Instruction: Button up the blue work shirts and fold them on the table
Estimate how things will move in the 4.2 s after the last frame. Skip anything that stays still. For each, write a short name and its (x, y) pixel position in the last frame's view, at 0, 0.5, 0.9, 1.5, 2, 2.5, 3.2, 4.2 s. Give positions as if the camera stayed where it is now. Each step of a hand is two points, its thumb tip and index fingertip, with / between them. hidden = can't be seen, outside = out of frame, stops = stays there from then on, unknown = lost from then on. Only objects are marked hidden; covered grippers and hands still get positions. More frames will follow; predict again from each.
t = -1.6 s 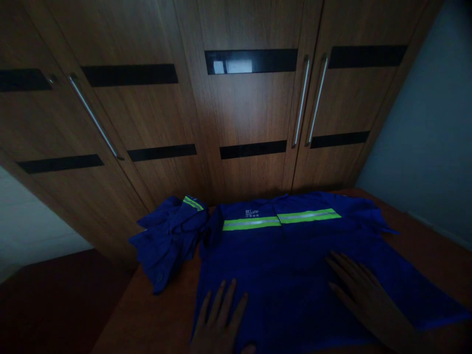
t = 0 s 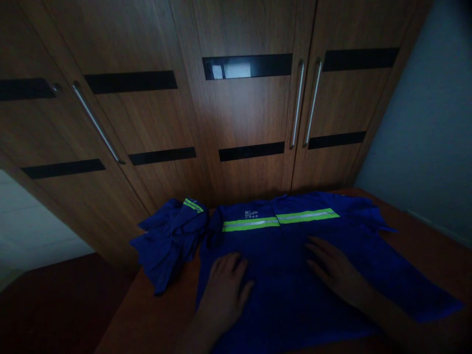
left hand: (247, 282)/(249, 263) (246, 272)/(244, 264) (221, 236)/(211, 223) (201, 248)/(200, 244) (220, 251)/(217, 240) (210, 228)/(221, 233) unknown
right hand: (312, 263)/(306, 246) (302, 269)/(294, 247) unknown

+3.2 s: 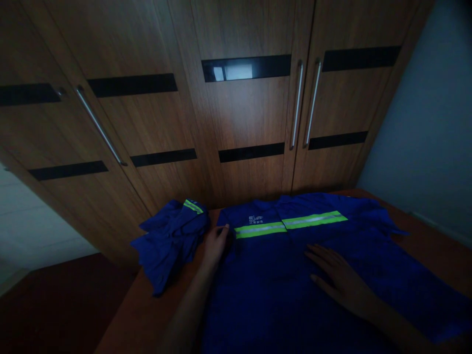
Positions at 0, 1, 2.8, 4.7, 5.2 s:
blue work shirt with reflective stripes: hidden (299, 271) (296, 270) (285, 257) (283, 251)
right hand: (314, 278)/(304, 255) (314, 278)/(304, 255) (359, 202)/(356, 200) (308, 198)/(305, 200) (323, 185)/(319, 184)

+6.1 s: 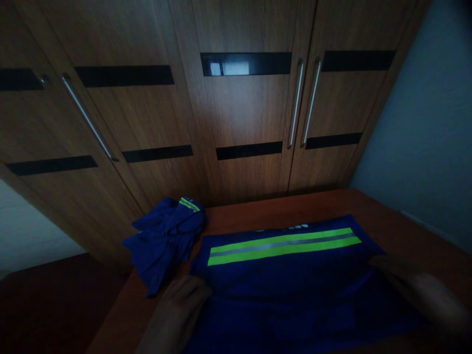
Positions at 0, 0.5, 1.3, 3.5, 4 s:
blue work shirt with reflective stripes: (295, 285) (297, 287) (297, 289) (298, 284) (304, 278)
left hand: (206, 301)/(215, 300) (208, 313)/(218, 317) (303, 336)/(294, 286) (327, 332)/(317, 284) (298, 254)/(286, 234)
right hand: (386, 276)/(368, 265) (390, 286)/(373, 278) (320, 309)/(307, 278) (386, 241)/(371, 239) (377, 225)/(351, 216)

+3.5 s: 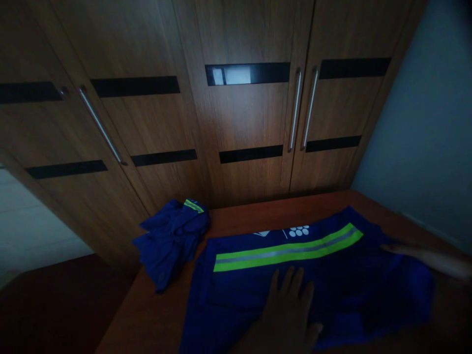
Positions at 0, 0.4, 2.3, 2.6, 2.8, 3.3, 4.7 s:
blue work shirt with reflective stripes: (299, 283) (303, 275) (241, 293) (239, 293) (237, 295) (236, 295) (245, 293)
left hand: (325, 325)/(316, 281) (298, 253)/(287, 235) unknown
right hand: (383, 240)/(369, 239) (371, 224)/(348, 215) (268, 280)/(258, 260) (274, 288)/(262, 265) (270, 294)/(259, 273) (268, 301)/(257, 277) (257, 278)/(260, 253)

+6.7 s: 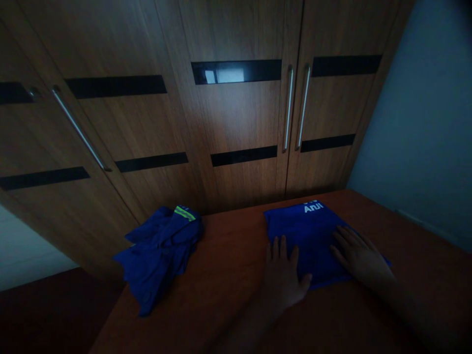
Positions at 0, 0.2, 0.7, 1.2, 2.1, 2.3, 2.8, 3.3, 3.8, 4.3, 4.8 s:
blue work shirt with reflective stripes: (319, 242) (321, 234) (323, 225) (326, 231) (328, 253) stops
blue work shirt with reflective stripes: (159, 253) (159, 253) (159, 253) (155, 255) (226, 255) (239, 262) (240, 262) (237, 277) (236, 273) (232, 250) (226, 261)
left hand: (315, 278)/(298, 247) (318, 262)/(301, 237) (320, 252)/(304, 232) (214, 251)/(206, 230) (226, 270)/(222, 245) (231, 280)/(232, 254) (230, 281)/(233, 263) (231, 306)/(233, 300) (199, 279)/(201, 277) (171, 264)/(175, 258) (194, 260)/(194, 236)
right hand: (333, 249)/(333, 234) (331, 242)/(334, 231) (332, 238)/(334, 226) (326, 239)/(323, 227) (304, 242)/(305, 229) (310, 242)/(310, 231) (275, 245)/(274, 230) (239, 263)/(237, 252) (267, 215)/(261, 223) (293, 201)/(293, 204) (188, 347)/(159, 353)

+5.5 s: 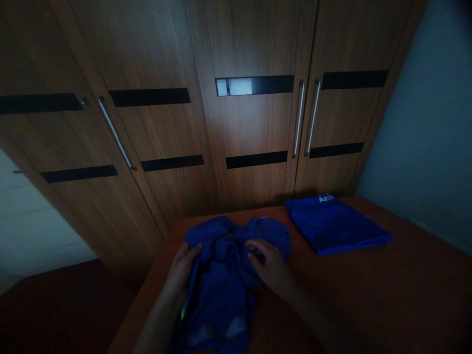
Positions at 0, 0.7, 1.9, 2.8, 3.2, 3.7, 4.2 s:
blue work shirt with reflective stripes: (225, 275) (228, 269) (225, 261) (228, 279) (228, 281) (264, 199) (249, 247)
left hand: (206, 244)/(206, 239) (209, 250)/(210, 248) (183, 204)/(187, 198) (198, 271)/(196, 274) (191, 252)/(198, 243) (102, 63)/(108, 32) (225, 170)/(221, 147)
right hand: (250, 256)/(242, 247) (222, 297)/(211, 291) (268, 189)/(271, 190) (290, 234)/(291, 236) (294, 220)/(281, 213) outside unknown

